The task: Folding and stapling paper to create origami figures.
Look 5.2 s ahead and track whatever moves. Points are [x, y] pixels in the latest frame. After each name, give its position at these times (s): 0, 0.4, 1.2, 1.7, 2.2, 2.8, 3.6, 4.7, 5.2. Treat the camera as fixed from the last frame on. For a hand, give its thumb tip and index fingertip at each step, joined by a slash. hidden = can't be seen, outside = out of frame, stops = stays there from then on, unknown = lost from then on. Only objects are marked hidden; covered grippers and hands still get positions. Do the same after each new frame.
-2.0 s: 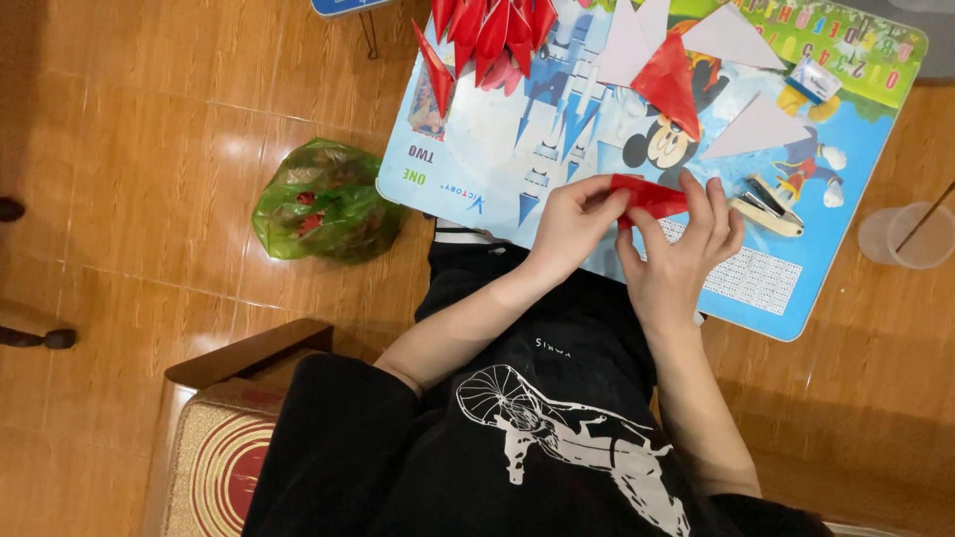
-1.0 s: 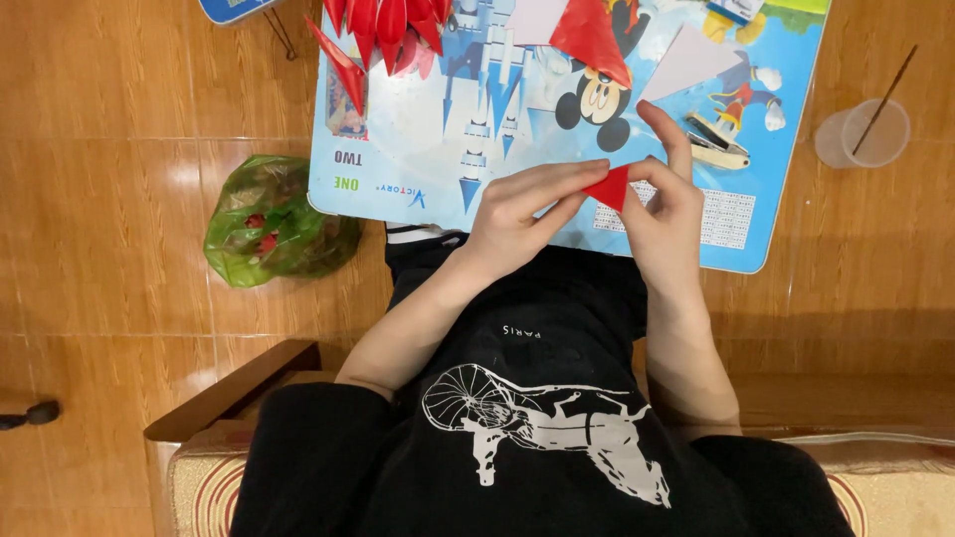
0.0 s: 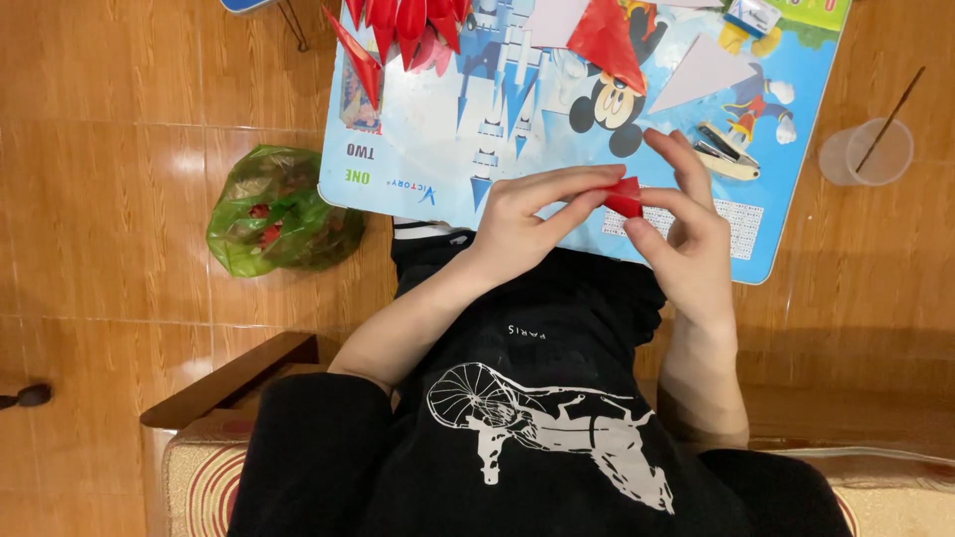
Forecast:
red folded paper petal: [624, 198] [643, 229] [637, 224] [630, 196] [616, 191] [629, 183] [589, 160] [620, 179] [611, 190]
cream stapler: [727, 155] [727, 155] [727, 155] [727, 155] [727, 155] [727, 155] [689, 177] [635, 206] [633, 211]
left hand: [598, 203]/[614, 179] [616, 242]/[636, 218] [613, 230]/[638, 201] [606, 171]/[610, 159] [602, 161]/[608, 152] [608, 174]/[612, 163] [572, 151]/[574, 139] [593, 189]/[598, 174] [601, 220]/[596, 186]
right hand: [625, 222]/[625, 203] [650, 217]/[633, 230] [651, 203]/[629, 206] [636, 176]/[625, 174] [616, 177]/[618, 172] [627, 172]/[627, 163] [669, 188]/[693, 164] [615, 223]/[625, 183] [610, 227]/[630, 194]

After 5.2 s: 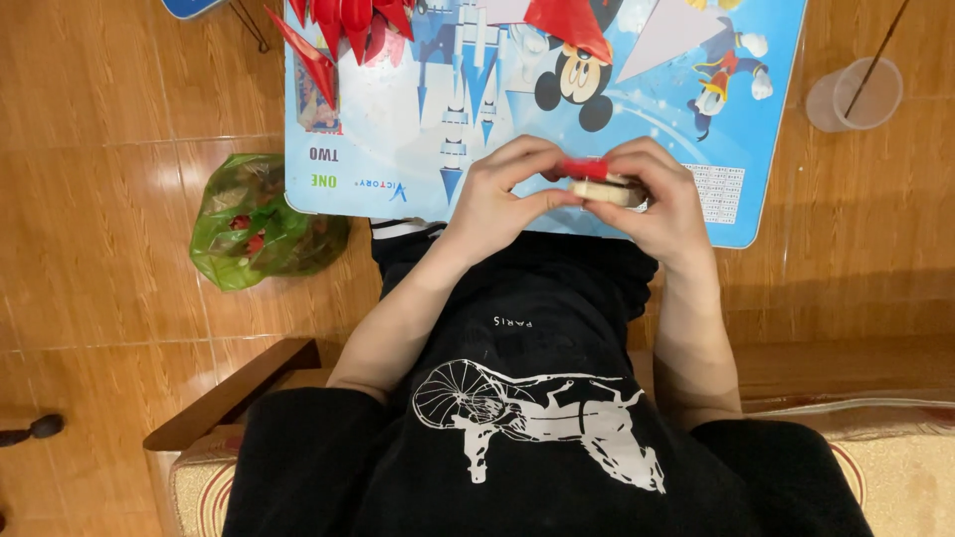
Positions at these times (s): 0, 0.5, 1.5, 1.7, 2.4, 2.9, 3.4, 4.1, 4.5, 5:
red folded paper petal: [583, 169] [558, 142] [590, 153] [578, 162] [580, 191] [557, 185] [524, 163] [544, 140] [575, 144] [553, 180]
cream stapler: [606, 189] [577, 174] hidden hidden [651, 170] stops
left hand: [575, 201]/[566, 167] [545, 149]/[549, 124] [570, 168]/[576, 145] [571, 179]/[575, 164] [579, 202]/[581, 193] [558, 167]/[564, 167] [478, 106]/[503, 108] [552, 185]/[550, 155] [566, 210]/[549, 164] [564, 232]/[560, 214]
right hand: [587, 207]/[604, 171] [574, 190]/[584, 145] [595, 147]/[600, 146] [583, 154]/[590, 154] [590, 135]/[583, 138] [580, 157]/[565, 134] [539, 213]/[536, 213] [546, 194]/[544, 180] [575, 194]/[575, 183] [581, 217]/[579, 206]

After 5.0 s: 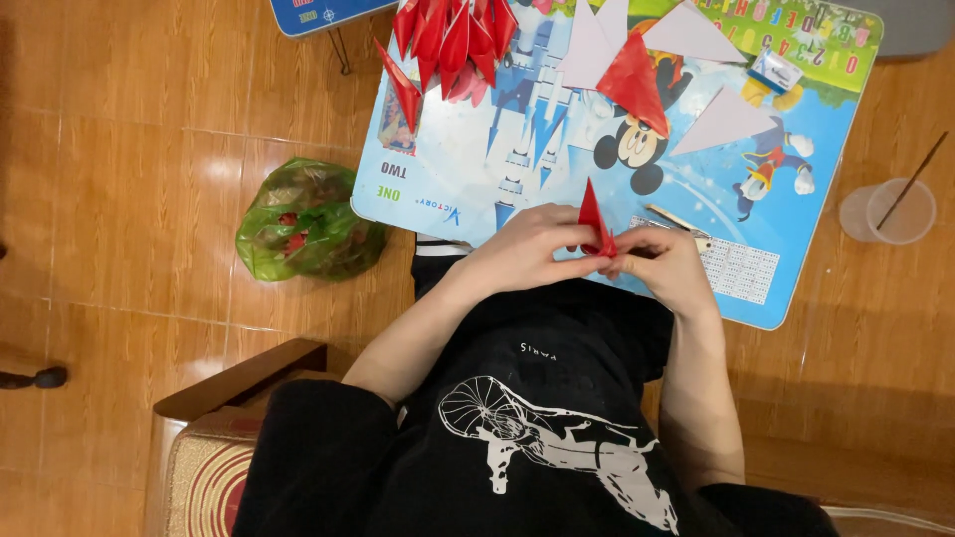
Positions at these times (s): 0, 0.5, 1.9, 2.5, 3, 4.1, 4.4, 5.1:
red folded paper petal: [594, 221] [612, 193] [566, 173] [446, 40] [465, 44] hidden hidden hidden
cream stapler: [679, 228] [679, 228] [679, 228] [679, 228] [679, 228] [679, 228] [679, 228] [638, 129]
red paper triangle: [633, 82] [633, 82] [633, 82] [633, 82] [633, 82] [584, 96] [573, 122] [552, 137]
white paper triangle: hidden hidden hidden hidden hidden [690, 77] [662, 95] [719, 87]
left hand: [602, 267]/[600, 251] [608, 252]/[618, 223] [579, 213]/[567, 203] [459, 39]/[444, 5] [477, 49]/[450, 1] [555, 115]/[552, 101] [548, 122]/[546, 87] [532, 126]/[525, 98]
right hand: [611, 261]/[610, 251] [637, 230]/[634, 218] [604, 215]/[599, 217] [563, 223]/[558, 208] [580, 214]/[577, 199] [685, 124]/[719, 80] [678, 130]/[710, 89] [614, 145]/[617, 127]

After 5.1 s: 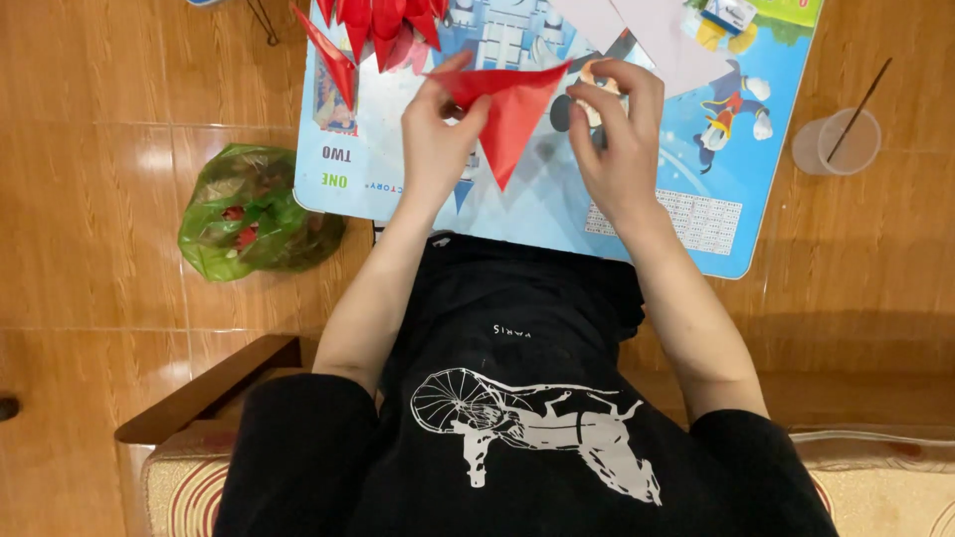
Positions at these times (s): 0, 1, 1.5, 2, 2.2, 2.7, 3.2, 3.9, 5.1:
cream stapler: [594, 95] [626, 126] [637, 136] stops
red paper triangle: [504, 110] [586, 130] [588, 149] [631, 183] [596, 166] [628, 170] [638, 164] [632, 173] [519, 107]
left hand: [483, 98]/[473, 68] [568, 165]/[578, 135] [562, 176]/[573, 140] [586, 184]/[578, 166] [577, 181]/[578, 138] [591, 184]/[589, 162] [593, 173]/[588, 165] [585, 183]/[587, 113] [490, 66]/[487, 63]
right hand: [572, 113]/[573, 93] [625, 150]/[636, 108] [640, 169]/[655, 132] [610, 199]/[631, 153] [629, 179]/[638, 161] [667, 138]/[665, 133] [686, 132]/[683, 133] [669, 146]/[677, 150] [667, 175]/[671, 173]

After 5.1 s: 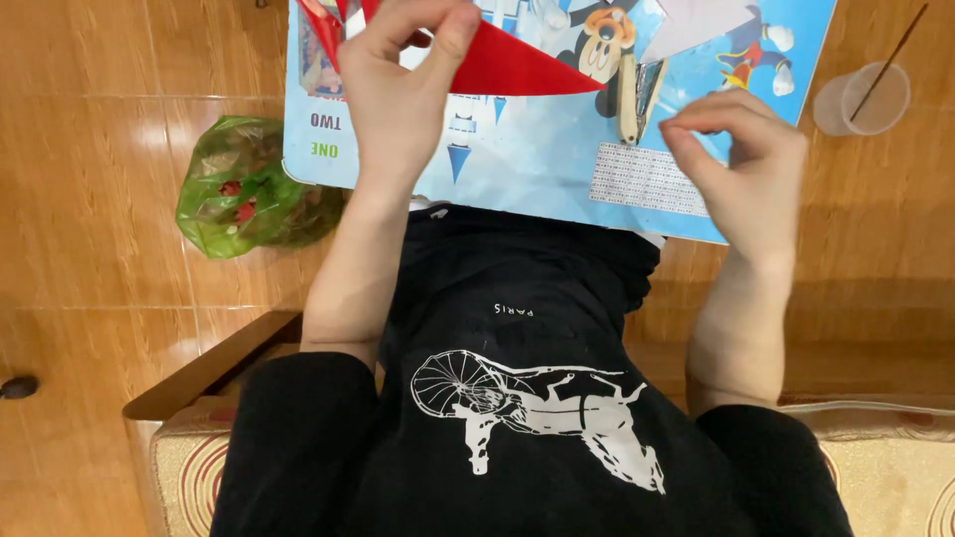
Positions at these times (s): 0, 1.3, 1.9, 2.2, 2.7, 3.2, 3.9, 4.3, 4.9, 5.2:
red paper triangle: [500, 63] [529, 140] [518, 151] [518, 157] [525, 159] [530, 163] [528, 161] [528, 161] [532, 159] [511, 162]
left hand: [469, 19]/[467, 15] [535, 217]/[536, 163] [525, 218]/[533, 170] [504, 205]/[523, 180] [517, 172]/[515, 166] [515, 162]/[516, 152] [513, 158]/[511, 146] [512, 159]/[511, 147] [527, 176]/[538, 150] [524, 193]/[533, 159]
right hand: [669, 137]/[673, 134] [568, 201]/[575, 161] [565, 206]/[568, 163] [558, 214]/[564, 174] [555, 210]/[561, 171] [554, 199]/[558, 164] [556, 194]/[554, 156] [558, 194]/[552, 155] stops

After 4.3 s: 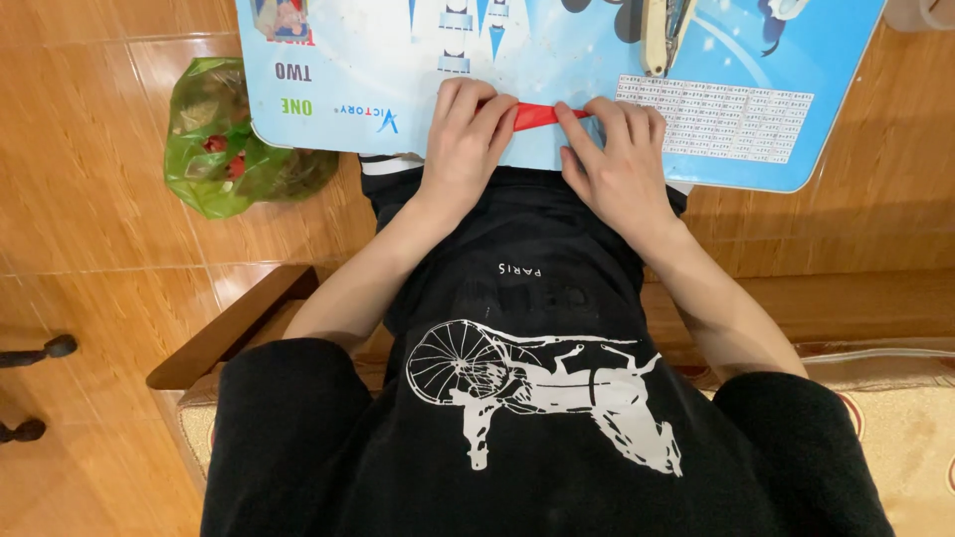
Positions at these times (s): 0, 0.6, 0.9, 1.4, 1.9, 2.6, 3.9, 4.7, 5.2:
red paper triangle: [531, 115] [536, 113] [512, 117] [515, 121] [521, 118] [529, 107] [538, 82] [568, 73] [596, 136]
left hand: [512, 114]/[511, 100] [530, 133]/[542, 103] [528, 153]/[537, 113] [537, 162]/[542, 114] [545, 173]/[547, 129] [528, 174]/[536, 108] [535, 120]/[537, 94] [537, 73]/[557, 46] [569, 148]/[595, 107]
right hand: [568, 152]/[560, 106] [571, 150]/[560, 106] [574, 150]/[568, 106] [607, 139]/[603, 109] [572, 169]/[562, 128] [586, 162]/[578, 114] [553, 131]/[562, 112] [549, 121]/[553, 98] [601, 118]/[587, 133]

